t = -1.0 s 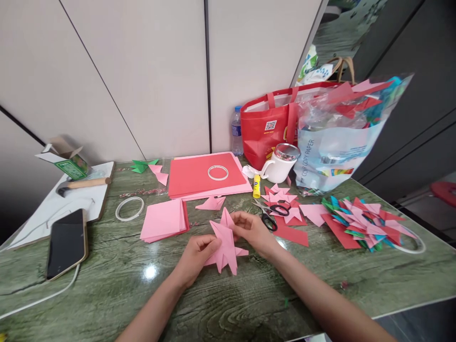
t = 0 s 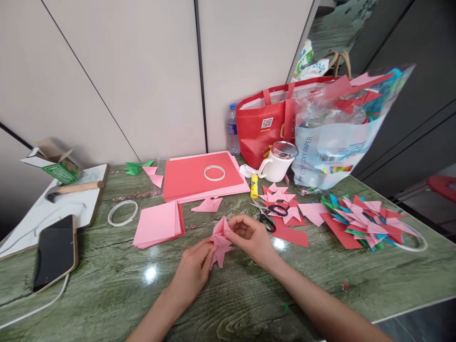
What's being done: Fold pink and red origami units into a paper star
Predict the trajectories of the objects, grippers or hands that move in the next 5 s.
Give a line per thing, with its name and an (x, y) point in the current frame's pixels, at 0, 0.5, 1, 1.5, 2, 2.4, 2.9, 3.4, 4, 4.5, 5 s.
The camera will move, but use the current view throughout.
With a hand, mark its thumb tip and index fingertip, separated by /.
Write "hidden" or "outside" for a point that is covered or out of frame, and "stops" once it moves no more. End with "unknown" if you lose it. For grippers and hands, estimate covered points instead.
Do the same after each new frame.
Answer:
partly assembled pink origami star: (220, 251) (225, 255) (229, 261) (226, 265) (223, 265) (221, 262) (220, 261) (219, 261) (221, 263) (218, 248) (213, 244)
folded pink origami unit: (222, 230) (225, 233) (231, 239) (234, 240) (239, 240) (239, 242) (237, 240) (236, 243) (238, 239) (231, 231) (236, 219)
left hand: (215, 250)/(221, 257) (219, 256)/(222, 268) (223, 260)/(224, 276) (222, 256)/(221, 275) (219, 255)/(220, 273) (218, 254)/(218, 272) (216, 252)/(214, 273) (215, 252)/(216, 272) (218, 254)/(216, 273) (215, 243)/(212, 261) (212, 239)/(209, 255)
right hand: (225, 233)/(228, 229) (228, 230)/(233, 230) (229, 232)/(234, 229) (232, 232)/(231, 227) (233, 236)/(232, 225) (235, 238)/(241, 238) (234, 239)/(233, 232) (234, 235)/(231, 233) (232, 230)/(235, 228) (228, 230)/(227, 231) (238, 217)/(239, 209)

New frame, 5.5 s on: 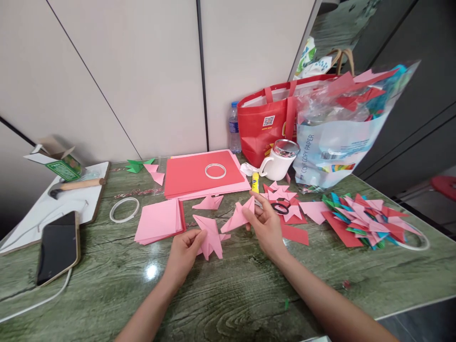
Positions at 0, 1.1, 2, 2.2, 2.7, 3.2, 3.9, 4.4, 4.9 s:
folded pink origami unit: (239, 216) (229, 233) (230, 238) (230, 237) (229, 238) (229, 239) (228, 240) (228, 239) (231, 237)
right hand: (244, 210)/(247, 194) (231, 227)/(231, 205) (230, 231)/(228, 218) (230, 231)/(228, 218) (229, 231)/(227, 218) (229, 233)/(227, 218) (227, 234)/(226, 218) (227, 230)/(227, 216) (230, 227)/(233, 235)

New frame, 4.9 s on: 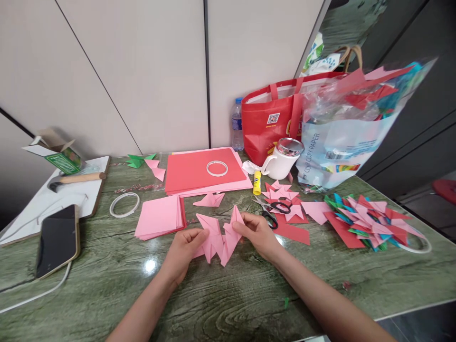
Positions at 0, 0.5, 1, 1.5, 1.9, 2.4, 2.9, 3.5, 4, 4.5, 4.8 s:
folded pink origami unit: (232, 235) (225, 239) (222, 242) (222, 249) (224, 244) (228, 232) (229, 234) (229, 237) stops
left hand: (213, 231)/(209, 246) (217, 238)/(213, 255) (210, 243)/(218, 236) (209, 244)/(219, 235) (216, 242)/(221, 248) (211, 230)/(206, 242) (210, 230)/(206, 241) (211, 232)/(205, 243) (213, 234)/(207, 246) stops
right hand: (232, 224)/(234, 233) (224, 238)/(229, 253) (227, 243)/(217, 247) (230, 248)/(221, 253) (225, 242)/(221, 253) (234, 222)/(237, 232) (232, 227)/(244, 236) (230, 230)/(246, 237) (231, 230)/(247, 237) (229, 230)/(244, 236) (228, 232)/(244, 237)

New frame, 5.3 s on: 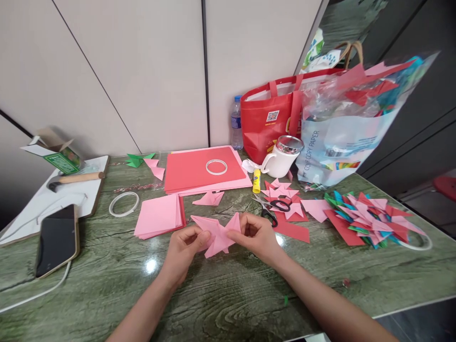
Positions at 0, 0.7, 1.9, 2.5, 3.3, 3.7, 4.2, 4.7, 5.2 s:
partly assembled pink origami star: (210, 233) (213, 234) (213, 245) (215, 246) (212, 252) (212, 254) (215, 247) stops
left hand: (212, 233)/(207, 246) (217, 237)/(211, 249) (219, 236)/(208, 250) (221, 239)/(214, 252) (220, 237)/(222, 246) (220, 238)/(221, 253) (217, 235)/(226, 239) (223, 243)/(233, 245) (221, 243)/(225, 254)
right hand: (226, 234)/(244, 237) (228, 231)/(240, 236) (221, 236)/(229, 240) (220, 237)/(228, 241) (219, 241)/(231, 242) (219, 243)/(227, 243) (221, 236)/(229, 236) (221, 239)/(228, 237) (225, 242)/(237, 227)

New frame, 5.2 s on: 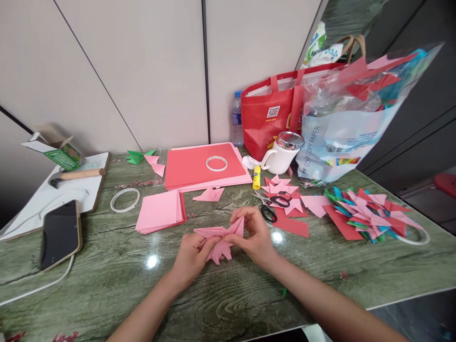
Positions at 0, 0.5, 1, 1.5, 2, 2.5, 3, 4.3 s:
left hand: (221, 237)/(225, 248) (214, 241)/(225, 234) (210, 242)/(222, 233) (212, 241)/(222, 233) (212, 242)/(222, 233) (214, 243)/(223, 236) (213, 242)/(223, 234) (214, 237)/(220, 242)
right hand: (225, 236)/(236, 222) (231, 237)/(228, 239) (224, 250)/(220, 242) (217, 250)/(220, 241) (220, 247)/(221, 242) (217, 247)/(222, 241) (220, 245)/(221, 241) (221, 239)/(227, 240)

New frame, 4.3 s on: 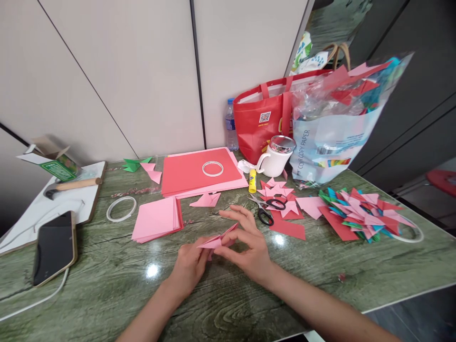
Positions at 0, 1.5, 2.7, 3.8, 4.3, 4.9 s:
partly assembled pink origami star: (214, 242) (218, 251) (216, 246) (214, 247) (215, 248) (218, 241)
folded pink origami unit: (228, 232) (229, 245) (230, 237) (227, 236) (228, 237) (230, 232)
left hand: (210, 244)/(217, 249) (218, 245)/(222, 246) (219, 242)/(217, 239) (215, 236)/(216, 238) (216, 236)/(216, 238) (215, 241)/(210, 239)
right hand: (217, 246)/(223, 246) (219, 237)/(215, 233) (218, 233)/(221, 240) (214, 239)/(225, 245) (214, 242)/(225, 252) (220, 235)/(221, 239)

